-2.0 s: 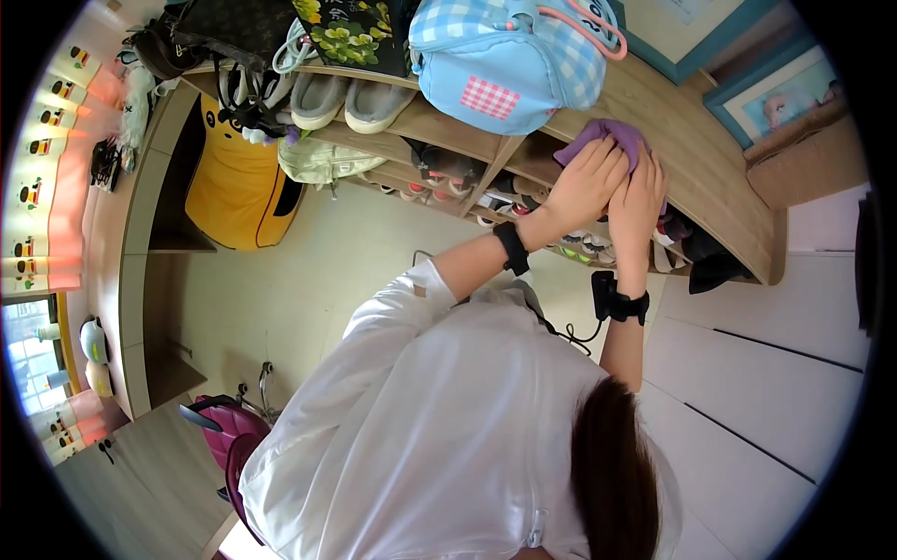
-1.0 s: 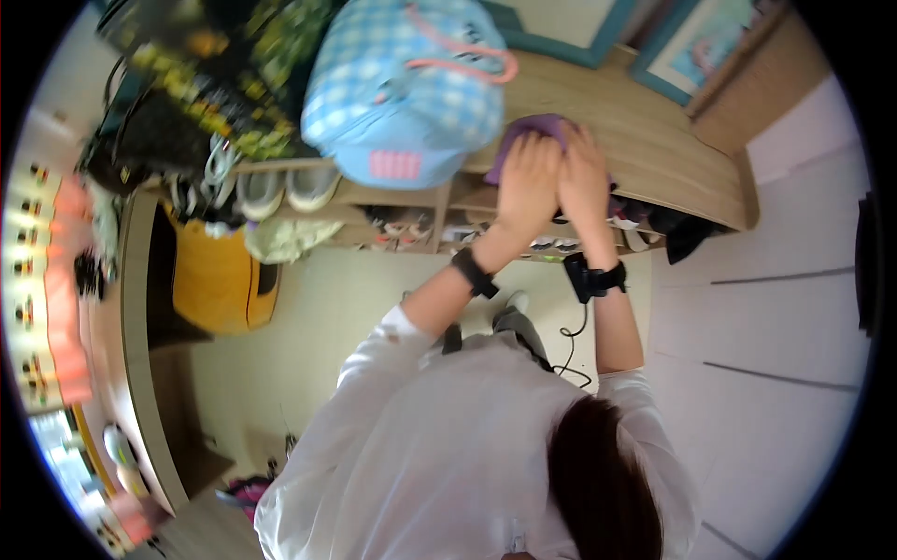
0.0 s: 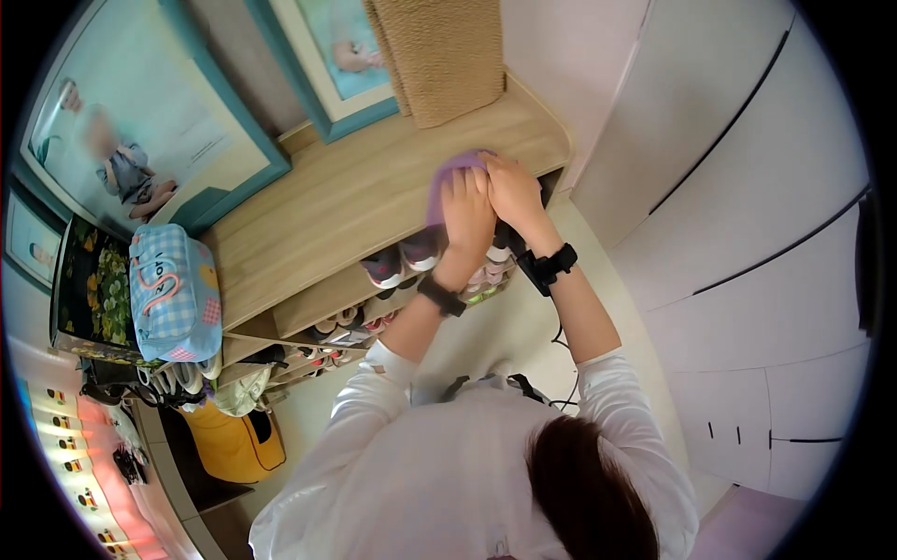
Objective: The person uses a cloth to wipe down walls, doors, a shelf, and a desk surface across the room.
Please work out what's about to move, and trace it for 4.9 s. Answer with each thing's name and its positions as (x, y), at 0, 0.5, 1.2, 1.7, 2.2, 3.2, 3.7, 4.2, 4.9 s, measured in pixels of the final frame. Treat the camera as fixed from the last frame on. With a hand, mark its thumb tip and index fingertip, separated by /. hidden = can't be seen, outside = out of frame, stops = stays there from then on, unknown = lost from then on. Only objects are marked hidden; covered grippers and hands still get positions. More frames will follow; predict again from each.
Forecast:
purple cleaning cloth with black trim: (462, 182) (516, 154) (514, 156) (484, 164) (386, 208) (308, 221) (354, 250) (630, 274) (726, 250)
left hand: (487, 195)/(478, 171) (533, 168)/(530, 151) (535, 174)/(532, 155) (493, 179)/(482, 154) (403, 232)/(377, 204) (316, 251)/(289, 229) (378, 273)/(335, 250) (627, 303)/(628, 261) (715, 267)/(720, 236)
right hand: (486, 175)/(482, 157) (535, 151)/(536, 147) (533, 157)/(538, 161) (489, 163)/(493, 145) (393, 214)/(388, 184) (296, 232)/(301, 217) (351, 254)/(356, 243) (623, 280)/(631, 277) (729, 255)/(741, 251)

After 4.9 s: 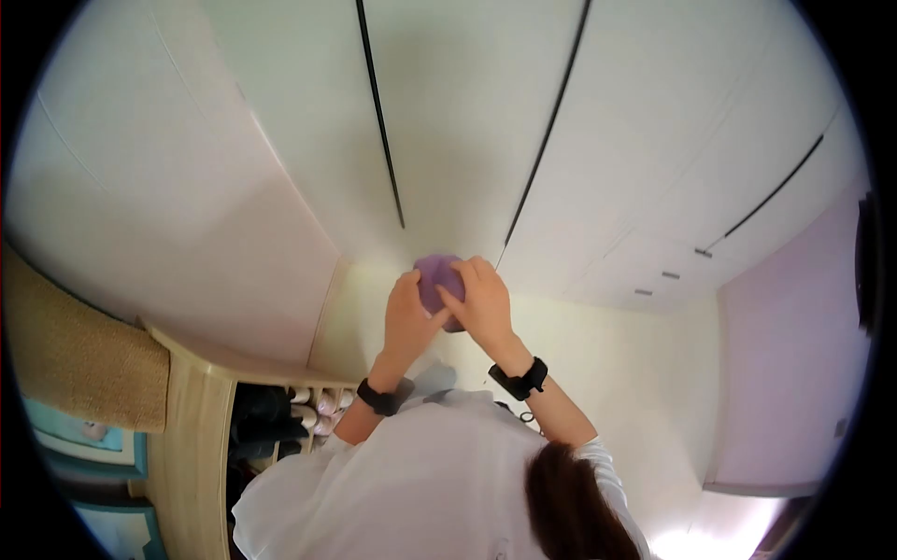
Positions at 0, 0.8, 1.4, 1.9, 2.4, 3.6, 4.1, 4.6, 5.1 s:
purple cleaning cloth with black trim: (439, 283) (359, 188) outside (359, 1) (393, 102) (386, 20) (379, 48) (365, 32) (383, 91)
left hand: (447, 304)/(420, 272) (347, 199)/(343, 189) outside outside (414, 107)/(400, 95) (401, 27)/(404, 16) (395, 55)/(391, 47) (383, 38)/(372, 29) (404, 97)/(393, 88)
right hand: (443, 288)/(454, 268) (375, 198)/(369, 172) (461, 133)/(458, 123) (387, 121)/(382, 115) (412, 157)/(409, 151) (411, 138)/(409, 138) (405, 81)/(403, 57) (361, 44)/(356, 37) (383, 86)/(381, 84)

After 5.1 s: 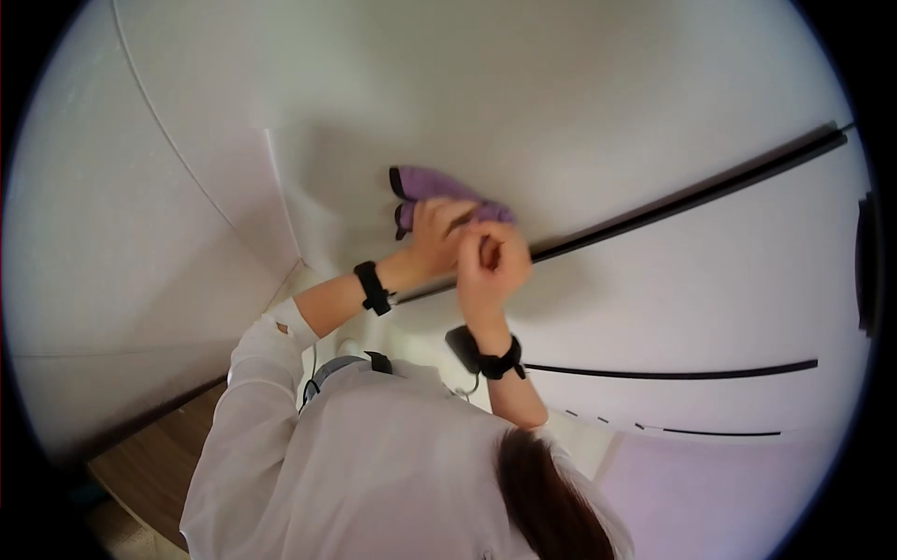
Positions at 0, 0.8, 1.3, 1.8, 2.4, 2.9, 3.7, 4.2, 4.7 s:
purple cleaning cloth with black trim: (446, 200) (447, 172) (540, 172) (616, 259) (455, 133) (590, 142) (508, 207) (806, 116) (678, 232)
left hand: (476, 235)/(472, 218) (477, 221)/(459, 178) (542, 232)/(561, 206) (584, 291)/(610, 277) (440, 182)/(443, 147) (598, 195)/(619, 159) (512, 239)/(521, 213) (787, 135)/(821, 104) (663, 257)/(688, 225)
right hand: (462, 225)/(464, 227) (436, 229)/(497, 192) (553, 218)/(583, 193) (636, 289)/(672, 285) (518, 164)/(542, 127) (532, 265)/(532, 262) (709, 258)/(737, 244) (573, 244)/(590, 230) (666, 279)/(677, 268)

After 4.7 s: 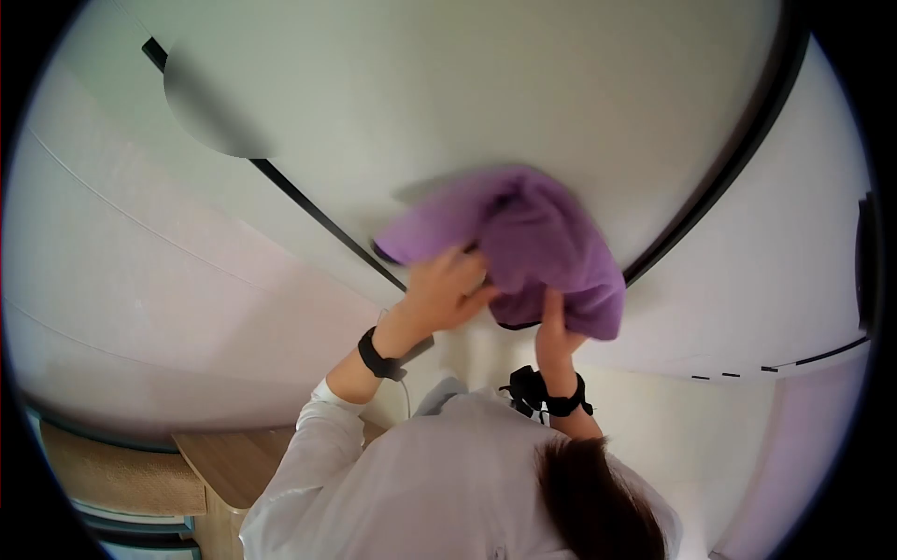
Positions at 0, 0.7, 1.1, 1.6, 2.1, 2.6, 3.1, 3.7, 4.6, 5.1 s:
purple cleaning cloth with black trim: (516, 245) (540, 280) (451, 261) (487, 289) (483, 219) (430, 273) (495, 247) (618, 327) (590, 356) (660, 310)
left hand: (498, 286)/(488, 249) (451, 287)/(453, 279) (400, 235)/(400, 226) (503, 246)/(509, 250) (406, 252)/(411, 243) (460, 292)/(456, 274) (432, 214)/(437, 193) (611, 276)/(627, 262) (579, 346)/(596, 334) (667, 267)/(714, 227)
right hand: (542, 291)/(561, 267) (577, 264)/(593, 254) (515, 260)/(519, 257) (479, 302)/(485, 292) (566, 170)/(538, 145) (418, 253)/(400, 242) (575, 294)/(576, 288) (653, 305)/(675, 292) (614, 357)/(619, 340) (622, 357)/(662, 333)

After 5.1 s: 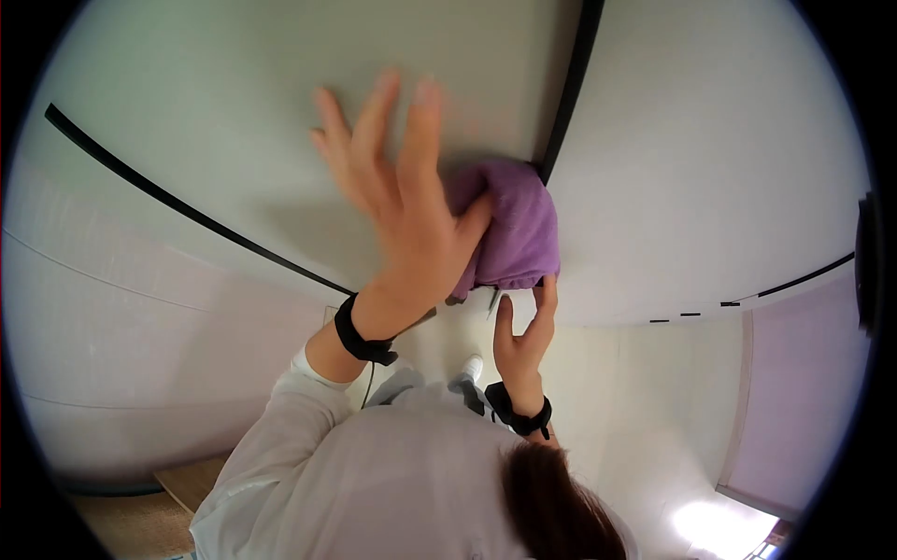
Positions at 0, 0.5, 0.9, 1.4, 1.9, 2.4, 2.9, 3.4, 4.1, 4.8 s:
purple cleaning cloth with black trim: (507, 228) (546, 249) (499, 265) (418, 332) (259, 342) (178, 374) (145, 350) (159, 368) (165, 296) (159, 373)
left hand: (479, 170)/(469, 90) (470, 228)/(473, 185) (459, 264)/(463, 251) (383, 343)/(382, 337) (275, 373)/(271, 363) (198, 406)/(188, 399) (169, 387)/(169, 389) (178, 360)/(172, 361) (142, 310)/(135, 300) (193, 389)/(191, 393)
right hand: (505, 296)/(546, 263) (505, 270)/(546, 258) (502, 249)/(533, 239) (441, 326)/(454, 311) (257, 359)/(242, 325) (188, 376)/(164, 345) (148, 362)/(125, 341) (164, 385)/(146, 392) (196, 327)/(186, 308) (160, 384)/(142, 385)

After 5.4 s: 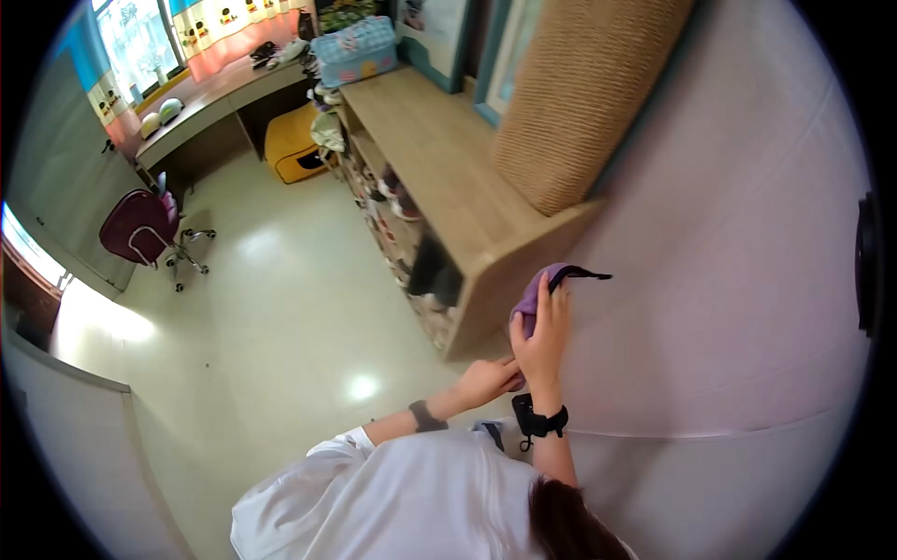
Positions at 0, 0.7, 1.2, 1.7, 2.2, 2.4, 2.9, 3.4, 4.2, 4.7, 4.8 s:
purple cleaning cloth with black trim: (538, 308) (319, 294) (271, 246) (243, 210) (203, 201) (205, 198) (195, 150) (205, 124) (196, 108) (225, 69) (225, 68)
left hand: (513, 380)/(515, 366) (304, 350)/(308, 345) (266, 286)/(268, 286) (228, 232)/(229, 233) (186, 219)/(187, 218) (186, 214)/(187, 214) (184, 167)/(184, 168) (192, 130)/(193, 130) (186, 119)/(187, 119) (213, 75)/(213, 75) (213, 73)/(214, 74)
right hand: (517, 312)/(542, 274) (326, 290)/(331, 257) (278, 233)/(278, 228) (254, 195)/(257, 188) (220, 184)/(220, 177) (220, 178)/(223, 176) (205, 142)/(201, 139) (215, 120)/(220, 117) (204, 102)/(203, 98) (236, 65)/(237, 58) (236, 64)/(237, 58)

